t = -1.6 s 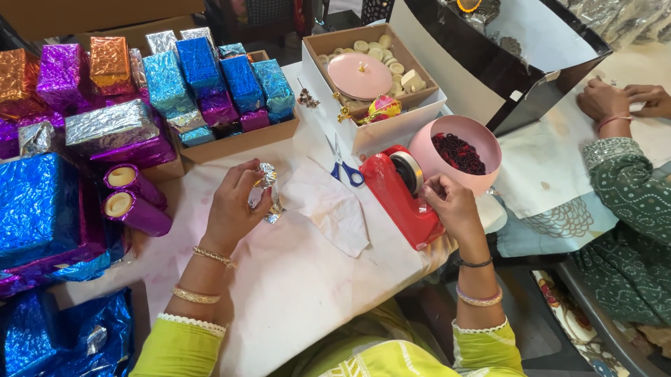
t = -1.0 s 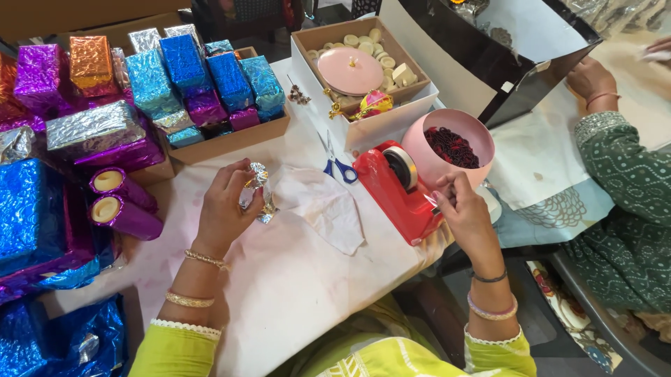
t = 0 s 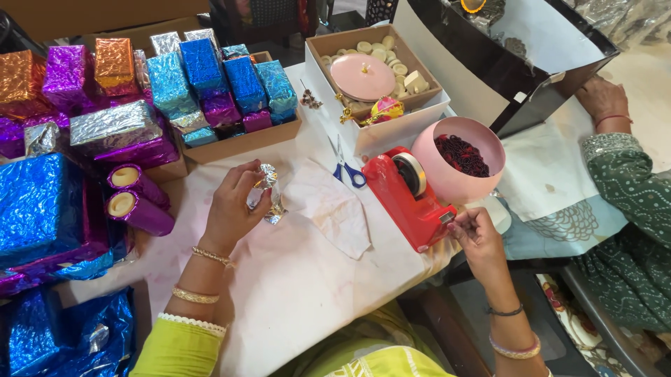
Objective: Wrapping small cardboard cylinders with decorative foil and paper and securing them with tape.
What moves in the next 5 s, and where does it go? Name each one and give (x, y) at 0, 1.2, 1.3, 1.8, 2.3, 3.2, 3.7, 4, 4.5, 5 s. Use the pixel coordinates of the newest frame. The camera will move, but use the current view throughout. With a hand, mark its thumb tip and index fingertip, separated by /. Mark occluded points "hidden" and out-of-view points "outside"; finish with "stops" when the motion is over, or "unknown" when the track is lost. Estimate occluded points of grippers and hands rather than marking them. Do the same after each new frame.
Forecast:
piece of clear tape: (451, 221) (416, 235) (387, 215) (273, 171) (272, 173) (272, 172) (271, 172) (270, 172) hidden hidden
right hand: (451, 226)/(457, 221) (417, 237)/(426, 232) (387, 223)/(396, 211) (275, 173)/(277, 168) (275, 172)/(275, 169) (276, 171)/(275, 170) (272, 172)/(272, 168) (273, 172)/(273, 168) (271, 165)/(268, 155) (271, 163)/(272, 160)

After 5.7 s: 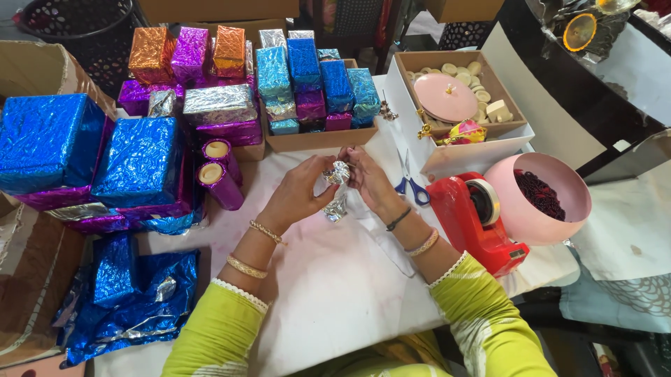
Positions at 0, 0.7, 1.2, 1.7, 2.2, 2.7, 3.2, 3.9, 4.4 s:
small cylinder wrapped in silver and blue foil: (338, 190) (337, 193) (332, 188) (316, 163) (329, 165) stops
left hand: (337, 186)/(333, 164) (345, 191)/(346, 152) (341, 183)/(334, 142) (284, 149)/(290, 153) (310, 169)/(310, 163) (322, 163)/(320, 160) (313, 162)/(317, 156) (320, 186)/(325, 157) (325, 179)/(326, 156)
right hand: (354, 151)/(343, 156) (350, 157)/(340, 154) (349, 154)/(340, 158) (324, 191)/(329, 149) (326, 188)/(330, 157) (324, 184)/(336, 153) (321, 184)/(334, 149) (330, 180)/(338, 143) (334, 177)/(336, 143)

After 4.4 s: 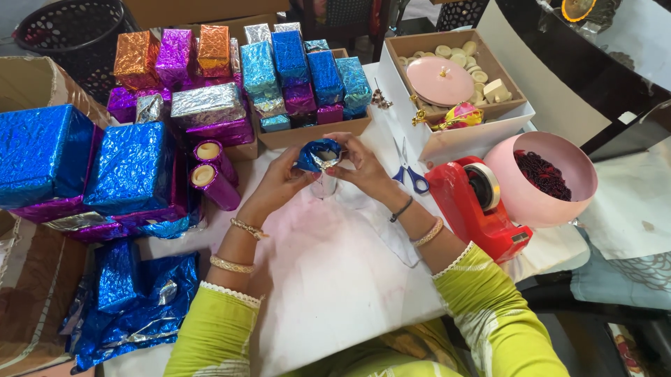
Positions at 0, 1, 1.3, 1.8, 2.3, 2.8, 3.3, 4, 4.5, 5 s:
left hand: (318, 174)/(317, 151) (314, 167)/(303, 138) (313, 162)/(304, 134) (311, 163)/(313, 138) (315, 176)/(318, 149) (322, 178)/(320, 163) (323, 176)/(316, 166) stops
right hand: (327, 171)/(326, 137) (329, 166)/(329, 137) (327, 165)/(328, 135) (324, 171)/(322, 146) (328, 161)/(328, 156) (326, 161)/(327, 153) (321, 175)/(324, 166) (318, 176)/(317, 156) (326, 168)/(328, 158) (326, 167)/(328, 154)

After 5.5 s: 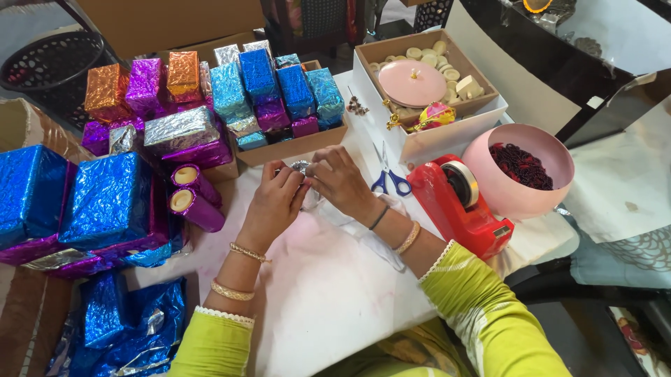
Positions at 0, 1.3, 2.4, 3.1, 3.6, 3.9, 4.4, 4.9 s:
small cylinder wrapped in silver and blue foil: (305, 179) (306, 177) (304, 176) (311, 180) (320, 184) (320, 181) (318, 174) (313, 173)
left hand: (306, 186)/(301, 181) (303, 193)/(298, 181) (309, 192)/(299, 178) (312, 197)/(303, 182) (317, 201)/(314, 189) (318, 200)/(316, 185) (317, 193)/(314, 178) (316, 192)/(308, 160)
right hand: (308, 181)/(310, 171) (306, 179)/(309, 172) (302, 187)/(311, 176) (314, 165)/(317, 153) (319, 175)/(316, 166) (320, 179)/(313, 167) (320, 170)/(312, 160) (333, 161)/(315, 162)

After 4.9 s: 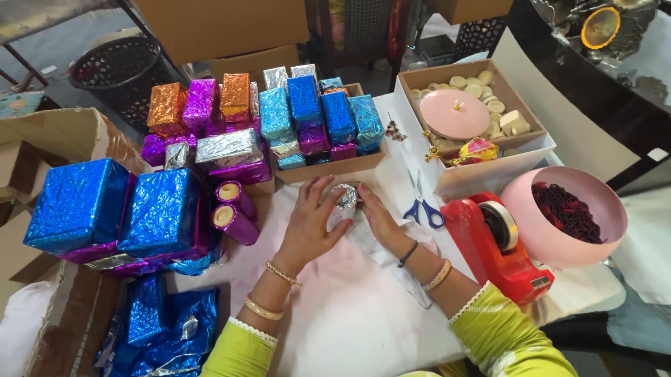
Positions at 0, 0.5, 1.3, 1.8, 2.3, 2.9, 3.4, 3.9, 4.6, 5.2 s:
left hand: (347, 222)/(343, 191) (346, 218)/(341, 193) (344, 220)/(339, 197) (350, 222)/(326, 179) (336, 211)/(321, 182) (347, 216)/(343, 197) (345, 212)/(344, 196) (344, 213)/(345, 199) (337, 215)/(330, 191) (337, 221)/(334, 205)
right hand: (365, 187)/(347, 186) (367, 184)/(356, 188) (351, 196)/(349, 181) (359, 182)/(343, 186) (366, 180)/(348, 183) (354, 187)/(343, 190) (350, 189)/(338, 191) (351, 189)/(340, 193) (370, 185)/(351, 185) (358, 200)/(344, 192)

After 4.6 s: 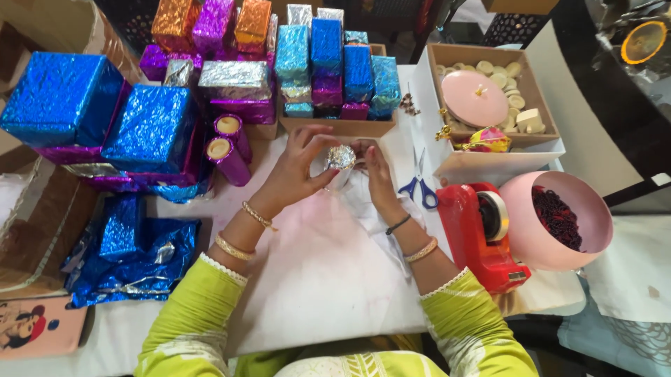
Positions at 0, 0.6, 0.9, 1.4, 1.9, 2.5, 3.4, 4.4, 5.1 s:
left hand: (336, 171)/(335, 144) (335, 178)/(335, 161) (334, 178)/(334, 161) (339, 180)/(337, 152) (337, 184)/(337, 158) (332, 180)/(332, 160) (337, 184)/(340, 154) (340, 181)/(345, 146) (331, 175)/(334, 139)
right hand: (374, 149)/(354, 146) (361, 159)/(348, 150) (346, 163)/(341, 152) (366, 161)/(354, 152) (360, 160)/(347, 154) (344, 165)/(342, 154) (359, 160)/(353, 148) (438, 18)/(448, 11) (515, 92)/(527, 82)

